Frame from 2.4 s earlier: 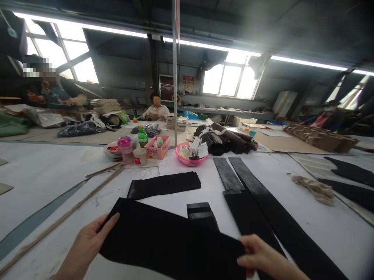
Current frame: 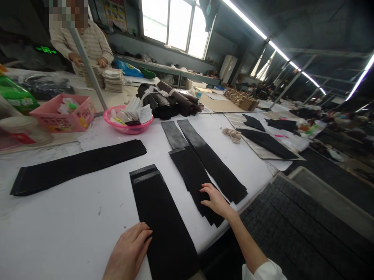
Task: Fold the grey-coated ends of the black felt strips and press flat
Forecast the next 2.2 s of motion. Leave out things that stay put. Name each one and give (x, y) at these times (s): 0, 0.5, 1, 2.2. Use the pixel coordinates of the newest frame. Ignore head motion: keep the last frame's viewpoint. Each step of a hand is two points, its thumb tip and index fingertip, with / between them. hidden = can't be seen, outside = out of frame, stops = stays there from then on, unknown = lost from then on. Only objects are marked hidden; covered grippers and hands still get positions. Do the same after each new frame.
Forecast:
left hand: (151, 240)/(152, 233) (156, 237)/(156, 231) (156, 237)/(155, 232) (160, 234)/(160, 230)
right hand: (202, 202)/(200, 192) (218, 222)/(209, 209) (217, 220)/(212, 217) (226, 210)/(225, 212)

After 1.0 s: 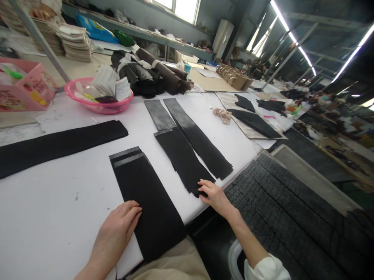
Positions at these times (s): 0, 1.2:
right hand: (203, 195)/(198, 192) (211, 186)/(211, 187)

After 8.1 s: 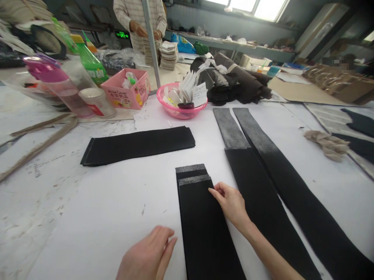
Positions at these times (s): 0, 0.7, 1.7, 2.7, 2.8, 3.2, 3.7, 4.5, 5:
black felt strip with grey-coated end: (207, 233) (208, 232) (208, 226) (210, 235) (210, 239) (211, 251) (211, 256) (211, 254) (210, 252)
left hand: (174, 242)/(177, 240) (182, 208)/(186, 192) (184, 212)/(187, 193) (184, 208)/(187, 194) (185, 205)/(187, 194) (186, 192)/(190, 188) (188, 187)/(186, 190) (186, 186)/(187, 184) (187, 186)/(187, 187)
right hand: (211, 188)/(217, 196) (212, 188)/(217, 195) (215, 187)/(217, 192) (214, 186)/(217, 193) (214, 187)/(217, 192) (210, 193)/(203, 188) (195, 185)/(194, 179) (194, 184)/(192, 180) (195, 184)/(191, 182)

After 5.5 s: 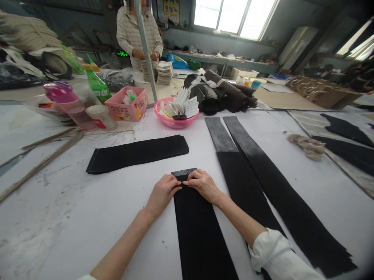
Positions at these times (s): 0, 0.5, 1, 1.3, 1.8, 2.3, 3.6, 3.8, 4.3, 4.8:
black felt strip with grey-coated end: (200, 236) (201, 235) (201, 236) (201, 237) (202, 242) (203, 244) (206, 244) (207, 243) (204, 242) (204, 237)
left hand: (181, 187)/(181, 186) (178, 188)/(182, 187) (179, 188)/(182, 188) (177, 190)/(181, 188) (176, 191)/(178, 187) (175, 191)/(179, 187) (183, 191)/(190, 184) (183, 191)/(191, 183) (186, 190)/(194, 183) (187, 189)/(196, 181)
right hand: (187, 185)/(184, 184) (189, 185)/(183, 184) (189, 186)/(182, 184) (189, 186)/(182, 184) (189, 187)/(183, 185) (189, 187)/(183, 184) (194, 185)/(193, 184) (197, 184)/(194, 183) (196, 184)/(195, 183) (200, 182)/(199, 183)

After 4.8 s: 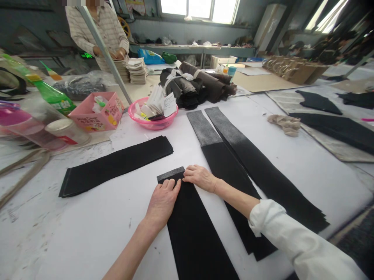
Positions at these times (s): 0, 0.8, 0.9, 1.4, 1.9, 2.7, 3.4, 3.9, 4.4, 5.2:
black felt strip with grey-coated end: (194, 233) (192, 230) (192, 229) (191, 228) (191, 227) (191, 233) (192, 234) (193, 248) outside hidden
left hand: (173, 191)/(181, 180) (177, 189)/(183, 180) (177, 188)/(183, 180) (176, 189)/(184, 180) (176, 189)/(185, 179) (177, 188)/(183, 180) (176, 190)/(181, 185) (172, 191)/(174, 183) (159, 235)/(165, 229) outside
right hand: (185, 181)/(185, 181) (187, 180)/(186, 181) (187, 180)/(186, 180) (190, 179)/(186, 179) (191, 180)/(185, 180) (195, 180)/(183, 179) (188, 182)/(188, 180) (182, 189)/(185, 184) (179, 228)/(178, 218) outside

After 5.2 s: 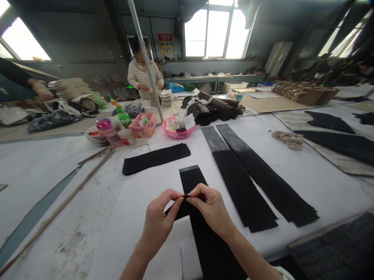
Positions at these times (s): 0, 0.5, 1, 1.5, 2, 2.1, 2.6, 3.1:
black felt strip with grey-coated end: (212, 247) (210, 249) (205, 251) (201, 248) (203, 243) (203, 244) (205, 252) (205, 252)
left hand: (182, 200)/(184, 201) (179, 202)/(181, 203) (174, 206)/(176, 208) (162, 219)/(164, 224) (141, 220)/(147, 222) (147, 216)/(149, 208) (165, 213)/(167, 216) (164, 215)/(165, 220)
right hand: (188, 197)/(190, 200) (185, 197)/(185, 199) (180, 198)/(183, 204) (186, 193)/(188, 199) (196, 184)/(199, 191) (193, 185)/(196, 191) (187, 196)/(182, 192) (193, 192)/(186, 193)

